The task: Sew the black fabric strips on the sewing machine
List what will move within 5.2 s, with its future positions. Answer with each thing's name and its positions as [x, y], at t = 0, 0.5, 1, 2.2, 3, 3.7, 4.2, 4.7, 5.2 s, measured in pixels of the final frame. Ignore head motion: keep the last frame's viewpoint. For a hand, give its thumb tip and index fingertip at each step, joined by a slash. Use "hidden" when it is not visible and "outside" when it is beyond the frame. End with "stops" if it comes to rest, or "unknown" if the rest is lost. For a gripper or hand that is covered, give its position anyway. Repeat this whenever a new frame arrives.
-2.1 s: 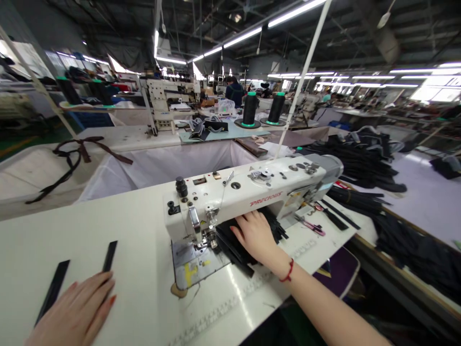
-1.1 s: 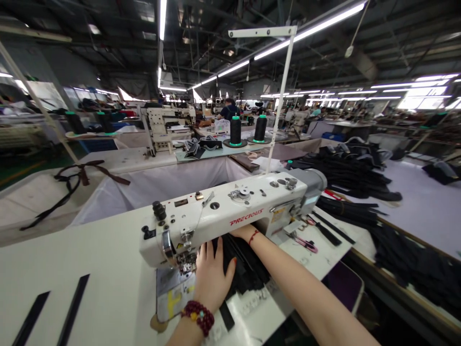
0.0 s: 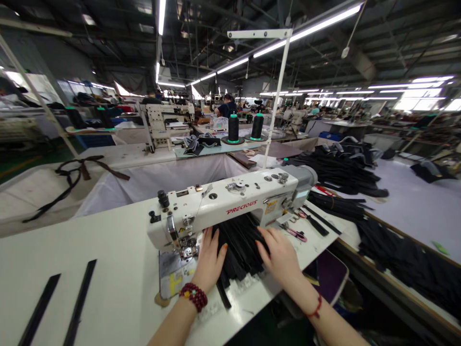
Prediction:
black fabric strip: hidden [259, 279] [185, 304] [184, 290] [184, 272] [183, 263] [179, 273] [173, 288] [166, 308]
left hand: [223, 243]/[220, 229] [204, 309]/[210, 278] [170, 312]/[182, 284] [178, 299]/[184, 275] [177, 284]/[180, 272] [177, 280]/[182, 268] [173, 274]/[178, 271] unknown
right hand: [259, 242]/[256, 231] [268, 298]/[256, 287] [199, 343]/[191, 345] [186, 324]/[188, 320] [182, 304]/[184, 292] [187, 270]/[182, 263] [188, 313]/[185, 316] [188, 316]/[185, 321] unknown

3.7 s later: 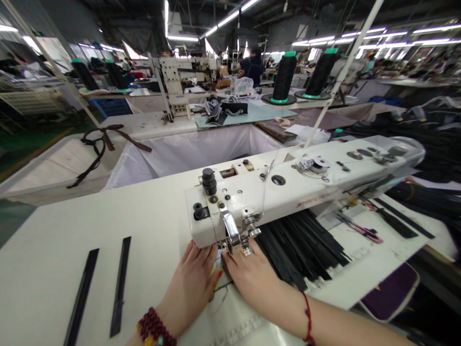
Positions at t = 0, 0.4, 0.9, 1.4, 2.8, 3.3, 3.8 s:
black fabric strip: [223, 250] [221, 263] [218, 282] [215, 307] [232, 291] [228, 275] [223, 257]
right hand: [229, 260]/[223, 251] [245, 324]/[236, 319] [244, 326]/[238, 326] unknown

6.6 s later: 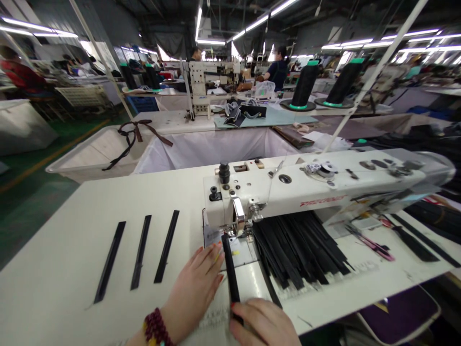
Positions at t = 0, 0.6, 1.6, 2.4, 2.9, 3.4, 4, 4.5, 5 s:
black fabric strip: [231, 273] [230, 268] [231, 262] [227, 243] [223, 233] [210, 238] [219, 293] [230, 265] [230, 262]
left hand: [221, 274]/[226, 254] [222, 264]/[228, 246] [222, 258]/[224, 243] [222, 252]/[222, 251] [217, 216]/[226, 217] [195, 230]/[203, 234] [224, 283]/[221, 289] [223, 269]/[227, 246] [223, 263]/[225, 242]

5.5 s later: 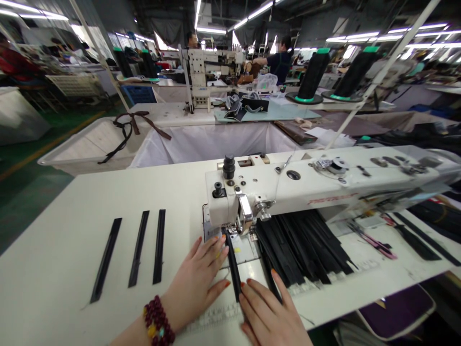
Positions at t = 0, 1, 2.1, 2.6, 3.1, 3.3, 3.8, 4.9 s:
black fabric strip: [233, 264] [228, 243] [214, 227] [208, 220] [173, 239] stops
black fabric strip: hidden hidden hidden hidden [234, 281] [234, 274] [233, 264] [229, 248]
left hand: [227, 280]/[230, 251] [225, 256]/[227, 242] [221, 250]/[221, 243] [211, 226]/[220, 225] [211, 281]/[225, 263] [224, 273]/[229, 254] [224, 261]/[227, 241] [225, 257]/[225, 239]
right hand: [238, 317]/[239, 300] [233, 249]/[229, 244] [283, 275]/[271, 265] [291, 285]/[275, 268] unknown

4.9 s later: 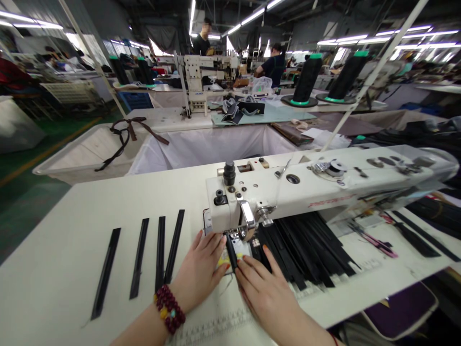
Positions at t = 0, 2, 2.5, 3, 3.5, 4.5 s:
black fabric strip: [231, 253] [225, 291] [236, 274] [236, 275] [238, 275] [232, 250]
left hand: [228, 263]/[227, 243] [228, 280]/[229, 279] [226, 274]/[231, 250] [228, 271]/[231, 248] [230, 281]/[232, 255] [227, 259]/[226, 246]

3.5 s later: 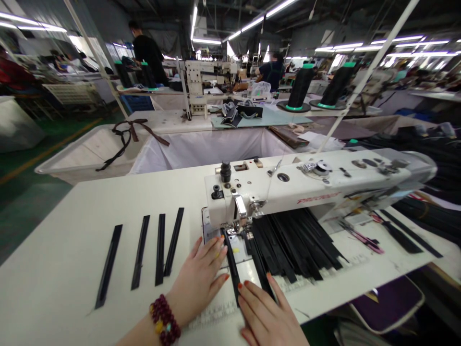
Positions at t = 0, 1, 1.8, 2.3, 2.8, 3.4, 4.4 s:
black fabric strip: [233, 267] [228, 246] [222, 231] [178, 228] [175, 242] stops
black fabric strip: hidden hidden hidden [257, 244] [232, 279] [231, 263] [230, 258]
left hand: [226, 274]/[229, 250] [223, 254]/[223, 243] [217, 225]/[224, 227] [188, 255]/[202, 244] [208, 257]/[219, 242] [218, 259]/[226, 241] [222, 260]/[226, 239]
right hand: [235, 324]/[237, 303] [231, 258]/[225, 248] [252, 264]/[243, 241] [260, 262]/[248, 249] [262, 343]/[243, 328] [247, 306]/[235, 295] [232, 300]/[233, 286]

